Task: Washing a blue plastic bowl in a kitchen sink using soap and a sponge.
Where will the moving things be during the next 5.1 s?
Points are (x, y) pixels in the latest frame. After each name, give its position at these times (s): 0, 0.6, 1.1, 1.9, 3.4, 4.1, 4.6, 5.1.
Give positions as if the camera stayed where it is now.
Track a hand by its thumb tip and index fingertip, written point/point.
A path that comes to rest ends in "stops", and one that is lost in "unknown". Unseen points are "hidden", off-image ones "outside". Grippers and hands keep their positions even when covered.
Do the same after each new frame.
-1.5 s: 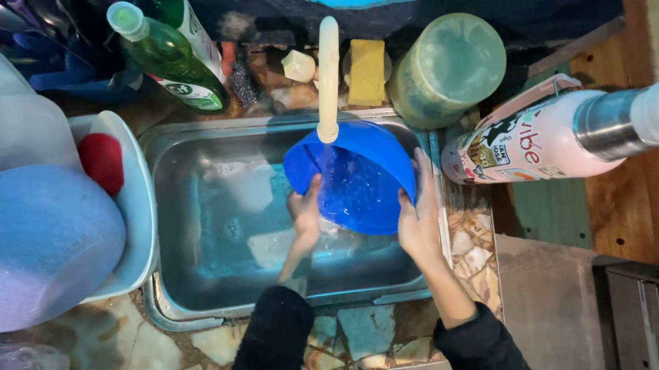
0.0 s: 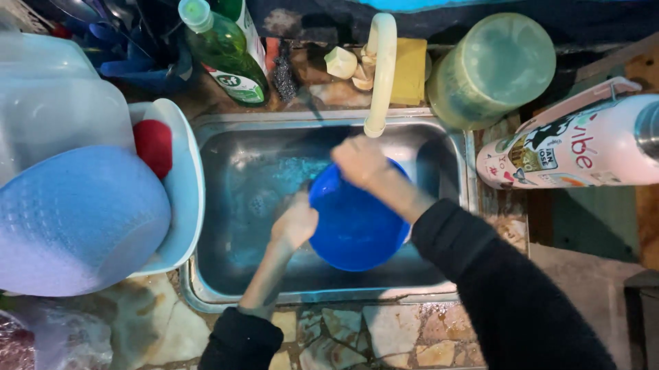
dark blue plastic bowl: (358, 215) (343, 182) (385, 164) (350, 176) (346, 168) (343, 173) stops
left hand: (306, 205)/(311, 183) (304, 218)/(296, 209) (374, 217)/(375, 200) (350, 195)/(353, 167) (347, 202)/(345, 174) (346, 206)/(355, 171) (341, 204)/(352, 174) (345, 201)/(344, 174)
right hand: (341, 162)/(342, 162) (403, 179)/(390, 171) (374, 197)/(406, 147) (405, 170)/(404, 141) (412, 161)/(389, 147) (410, 163)/(389, 145) stops

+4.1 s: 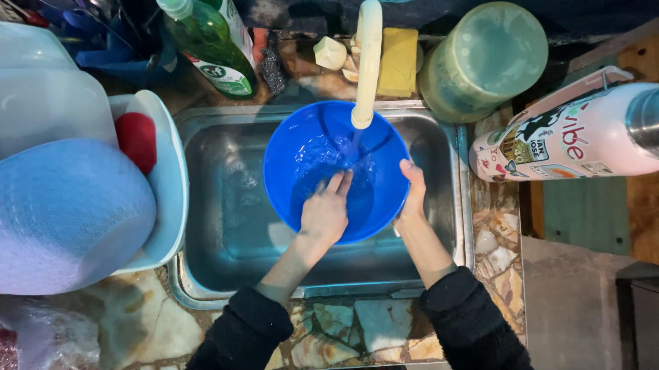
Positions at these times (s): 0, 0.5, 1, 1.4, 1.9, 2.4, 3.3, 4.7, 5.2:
dark blue plastic bowl: (338, 173) (336, 175) (339, 175) (339, 179) (338, 178) (337, 178) (347, 195) (355, 197) (363, 190)
left hand: (341, 206)/(351, 170) (337, 203)/(348, 173) (341, 201)/(339, 173) (345, 190)/(353, 168) (345, 196)/(348, 175) (351, 203)/(348, 176) (387, 215)/(386, 191) (359, 222)/(365, 208) (369, 220)/(373, 202)
right hand: (406, 163)/(385, 144) (404, 164)/(384, 140) (406, 164)/(386, 140) (401, 168)/(383, 141) (404, 167)/(384, 134) (400, 169)/(383, 136) (383, 197)/(392, 157) (410, 187)/(406, 155) (424, 182)/(410, 146)

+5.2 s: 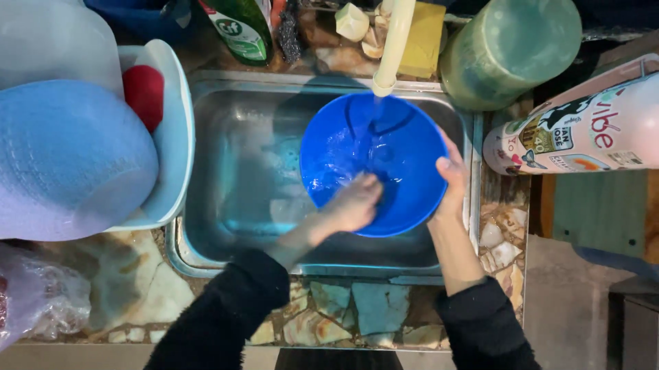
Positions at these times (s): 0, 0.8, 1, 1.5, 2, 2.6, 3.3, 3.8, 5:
dark blue plastic bowl: (375, 164) (349, 175) (378, 165) (383, 162) (378, 180) (387, 159) (361, 160) (385, 168) (366, 153)
left hand: (375, 200)/(381, 182) (380, 174)/(380, 151) (378, 207)/(389, 187) (371, 190)/(378, 176) (354, 206)/(365, 192) (375, 143)/(418, 153) (350, 90)/(388, 104) (350, 187)/(358, 167) (384, 146)/(390, 111)
right hand: (440, 159)/(427, 124) (419, 166)/(406, 141) (443, 160)/(429, 127) (449, 160)/(434, 131) (436, 179)/(437, 145) (388, 170)/(422, 136) (387, 165)/(408, 130) (441, 170)/(446, 133) (388, 139)/(384, 124)

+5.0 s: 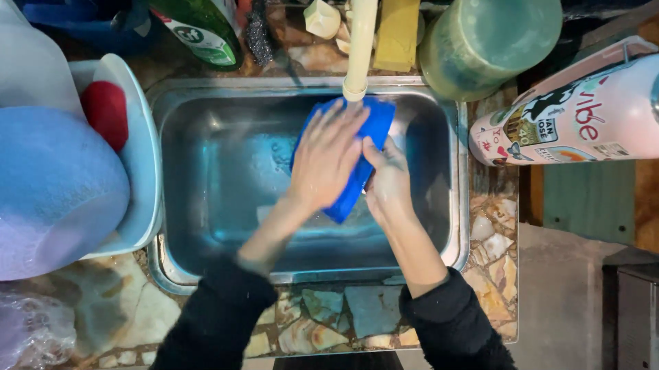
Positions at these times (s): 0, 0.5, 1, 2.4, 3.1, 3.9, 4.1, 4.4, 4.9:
dark blue plastic bowl: (345, 156) (354, 167) (363, 152) (356, 155) (365, 158) (361, 161) (365, 153) (359, 147) (340, 162)
left hand: (362, 149)/(365, 113) (370, 127)/(360, 108) (362, 96)/(359, 85) (297, 122)/(312, 94) (298, 120)/(322, 99) (319, 137)/(323, 104) (325, 141)/(319, 107) (312, 144)/(305, 109) (334, 155)/(322, 116)
right hand: (367, 141)/(362, 125) (340, 193)/(335, 165) (319, 196)/(318, 171) (327, 117)/(315, 117) (319, 143)/(312, 148) (368, 125)/(355, 121) (355, 165)/(343, 156) (331, 180)/(326, 168) (361, 111)/(349, 118)

